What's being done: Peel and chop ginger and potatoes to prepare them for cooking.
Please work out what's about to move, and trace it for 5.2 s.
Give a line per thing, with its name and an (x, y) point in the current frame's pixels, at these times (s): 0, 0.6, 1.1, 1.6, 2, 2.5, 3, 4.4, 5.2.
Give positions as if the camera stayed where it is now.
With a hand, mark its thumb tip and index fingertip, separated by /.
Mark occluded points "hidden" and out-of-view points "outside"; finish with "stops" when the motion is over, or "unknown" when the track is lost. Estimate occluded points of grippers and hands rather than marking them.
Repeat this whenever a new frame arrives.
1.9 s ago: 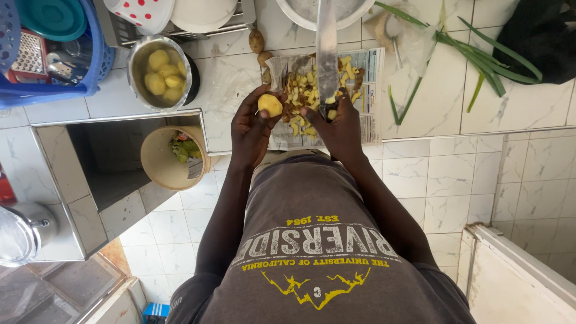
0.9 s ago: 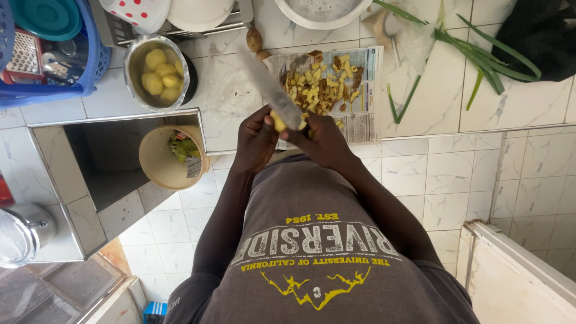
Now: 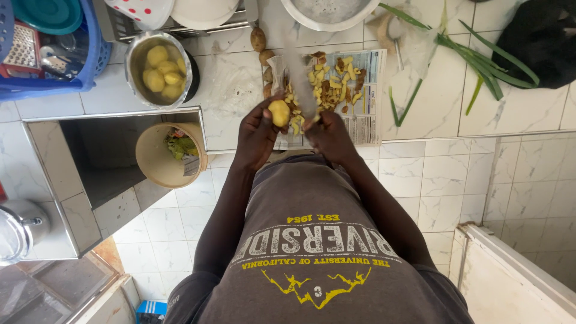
large kitchen knife: (301, 83) (322, 102) (338, 91) (334, 77) (311, 75) (300, 74) (282, 66) (284, 70) (281, 63)
small peeled potato: (279, 112) (160, 93) hidden hidden hidden hidden hidden hidden hidden
larger potato: (257, 39) (257, 39) (256, 38) (252, 71) (293, 102) (301, 101) (293, 97) (288, 97) (283, 92)
left hand: (269, 110)/(280, 95) (167, 93)/(155, 85) (267, 42)/(246, 33) (256, 69)/(255, 51) (292, 107)/(297, 81) (298, 102)/(298, 76) (298, 96)/(284, 81) (254, 93)/(284, 75) (257, 102)/(275, 74)
right hand: (301, 128)/(312, 133) (312, 138)/(335, 123) (318, 133)/(340, 117) (316, 122)/(332, 116) (297, 123)/(322, 104) (301, 114)/(320, 96) (295, 110)/(308, 97) (288, 109)/(300, 92) (283, 104)/(300, 107)

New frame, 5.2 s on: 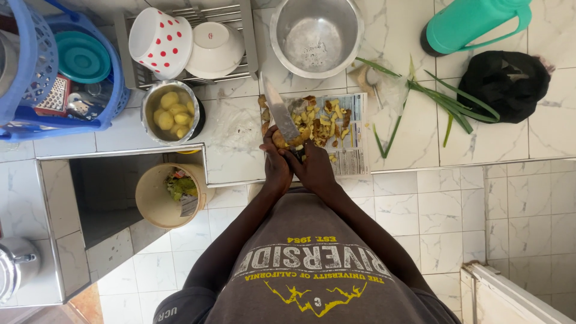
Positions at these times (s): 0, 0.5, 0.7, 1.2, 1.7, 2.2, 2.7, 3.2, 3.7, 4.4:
large kitchen knife: (281, 115) (284, 121) (297, 110) (279, 119) (280, 120) (289, 117) (279, 128) (296, 114) (279, 123) (286, 120)
larger potato: (284, 139) (282, 148) (287, 143) (289, 141) (291, 142) (288, 146) (290, 150) (288, 146) (286, 148) (280, 148)
left hand: (260, 148)/(276, 124) (264, 129)/(287, 127) (268, 126)/(290, 130) (267, 124)/(292, 123) (267, 126)/(286, 119) (270, 126)/(293, 128) (276, 129)/(295, 129) (274, 128)/(292, 133) (270, 129)/(291, 130) (265, 130)/(285, 137)
right hand: (283, 149)/(298, 151) (294, 150)/(285, 145) (285, 154)/(301, 136) (289, 150)/(301, 129) (289, 149)/(295, 144) (297, 145)/(299, 163) (289, 155)/(292, 146) (293, 146)/(301, 161) (288, 154)/(293, 154) (281, 158)/(294, 159)

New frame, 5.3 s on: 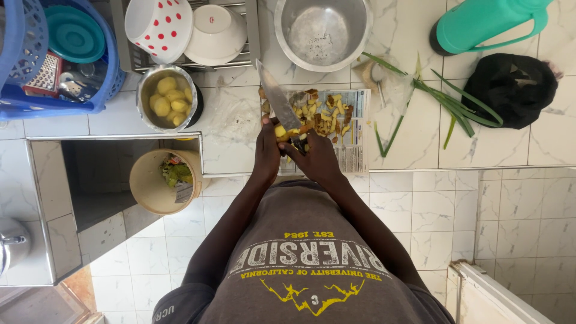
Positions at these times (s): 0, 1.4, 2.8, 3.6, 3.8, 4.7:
large kitchen knife: (281, 103) (271, 113) (281, 110) (296, 99) (290, 102) (282, 107)
left hand: (264, 114)/(290, 116) (274, 120)/(286, 123) (273, 119)/(292, 120) (271, 114)/(294, 124) (276, 112)/(291, 123) (279, 119)/(286, 130)
right hand: (284, 141)/(296, 134) (285, 147)/(303, 148) (285, 150)/(288, 140) (298, 136)/(298, 150) (279, 154)/(285, 142) (289, 145)/(290, 136)

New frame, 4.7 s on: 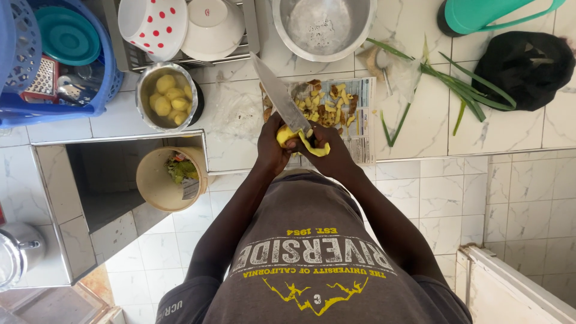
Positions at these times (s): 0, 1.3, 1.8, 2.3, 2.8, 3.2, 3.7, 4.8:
large kitchen knife: (284, 101) (280, 100) (293, 97) (278, 113) (296, 94) (283, 104) (291, 91) (267, 109)
left hand: (281, 112)/(289, 124) (281, 106)/(295, 113) (264, 109)/(298, 112) (281, 112)/(305, 123) (309, 142)/(308, 120) (278, 124)/(294, 111) (248, 116)/(283, 104) (266, 106)/(287, 113)
right hand: (292, 140)/(293, 130) (294, 137)/(303, 135) (297, 130)/(293, 131) (293, 141)/(302, 127) (292, 147)/(314, 118) (294, 140)/(306, 150) (284, 138)/(300, 146) (278, 135)/(303, 148)

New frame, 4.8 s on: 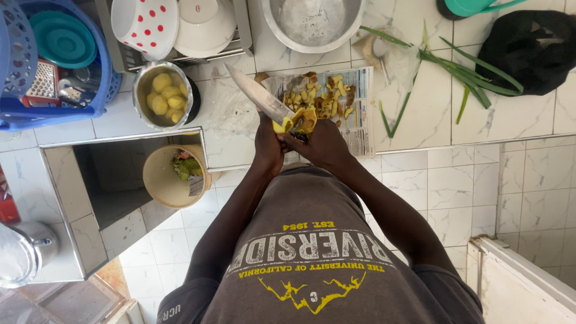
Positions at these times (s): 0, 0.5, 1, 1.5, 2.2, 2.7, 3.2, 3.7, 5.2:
large kitchen knife: (265, 102) (282, 86) (283, 88) (271, 91) (276, 92) (268, 108) (267, 104) (264, 111) (280, 100)
larger potato: (282, 126) (272, 111) (268, 126) (274, 129) (278, 131) (281, 134) (281, 130) (288, 135) (286, 140)
left hand: (263, 99)/(286, 106) (250, 103)/(267, 94) (246, 102)/(274, 115) (245, 106)/(274, 116) (240, 104)/(280, 117) (257, 100)/(281, 112) (272, 103)/(287, 106) (281, 99)/(295, 103) (286, 110)/(296, 117)
right hand: (277, 128)/(303, 141) (305, 107)/(306, 141) (278, 133)/(289, 121) (267, 140)/(289, 108) (272, 146)/(297, 105) (277, 142)/(289, 111) (285, 136)/(291, 108) (284, 144)/(289, 114) (282, 151)/(293, 120)

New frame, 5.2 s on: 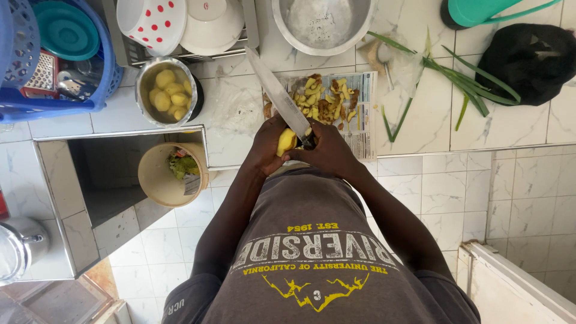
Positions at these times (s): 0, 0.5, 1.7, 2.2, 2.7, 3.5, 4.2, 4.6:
large kitchen knife: (283, 101) (272, 117) (291, 95) (288, 103) (283, 106) (299, 100) (296, 102) (293, 94)
larger potato: (286, 141) (289, 146) (289, 133) (293, 141) (291, 139) (286, 129) (287, 129) (285, 136)
left hand: (288, 112)/(297, 119) (290, 123)/(298, 127) (277, 102)/(298, 114) (289, 112)/(305, 118) (288, 110)/(304, 113) (268, 111)/(284, 113) (268, 108)/(286, 108) (247, 113)/(285, 125)
right hand: (283, 152)/(295, 122) (285, 155)/(299, 123) (291, 150)/(313, 138) (289, 153)/(313, 146) (294, 150)/(306, 138) (301, 133)/(305, 149) (297, 138)/(306, 151) (291, 147)/(307, 142)

